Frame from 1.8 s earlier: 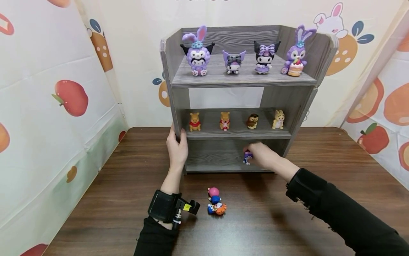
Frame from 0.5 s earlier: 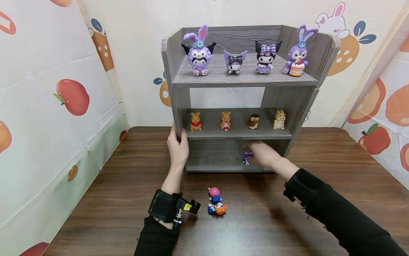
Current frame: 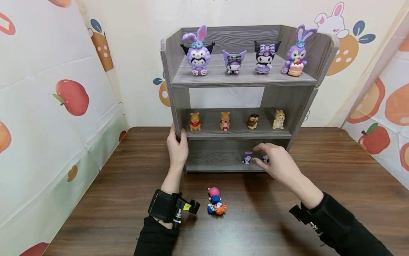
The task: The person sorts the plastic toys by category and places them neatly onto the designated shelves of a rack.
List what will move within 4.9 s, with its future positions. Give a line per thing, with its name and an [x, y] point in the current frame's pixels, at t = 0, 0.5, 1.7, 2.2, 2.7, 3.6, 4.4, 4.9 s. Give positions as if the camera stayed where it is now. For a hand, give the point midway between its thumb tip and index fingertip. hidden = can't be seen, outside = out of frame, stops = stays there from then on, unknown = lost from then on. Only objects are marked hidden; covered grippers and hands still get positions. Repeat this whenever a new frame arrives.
left hand: [180, 123] [180, 123] [181, 123] [179, 121] [172, 117] [235, 154] [220, 192] [219, 196]
right hand: [256, 155] [288, 132] [292, 124] stops

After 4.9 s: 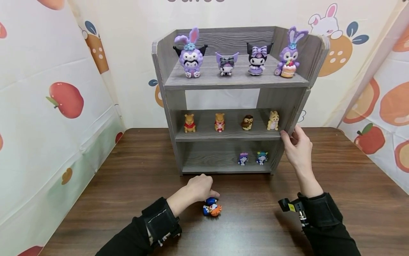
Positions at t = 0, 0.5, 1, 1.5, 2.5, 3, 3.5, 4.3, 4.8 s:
small figurine with pink hat: [211, 199] [210, 192] [207, 189] [207, 190] [208, 189] [214, 173] [218, 160] [222, 158] [222, 159]
left hand: [214, 198] [212, 192] [208, 190] [212, 191] [207, 191] [216, 174] [220, 161] [223, 159] [224, 158]

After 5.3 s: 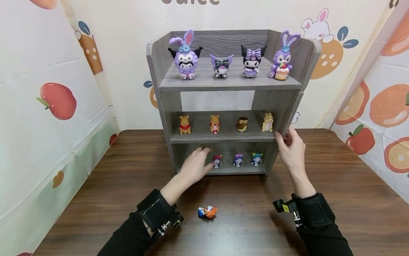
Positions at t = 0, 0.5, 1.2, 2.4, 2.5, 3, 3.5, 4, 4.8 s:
small figurine with orange hat: [208, 212] [208, 212] [209, 214] [210, 220] [212, 216] [213, 195] [210, 195] [208, 198] [210, 199]
left hand: [213, 159] [221, 185] [216, 214] [209, 220] [210, 218] [217, 199] [214, 199] [212, 201] [209, 200]

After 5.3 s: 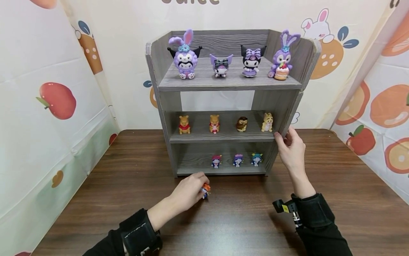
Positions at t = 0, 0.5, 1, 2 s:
small figurine with orange hat: [205, 191] [195, 170] [194, 163] [196, 161]
left hand: [206, 190] [195, 169] [193, 163] [192, 163]

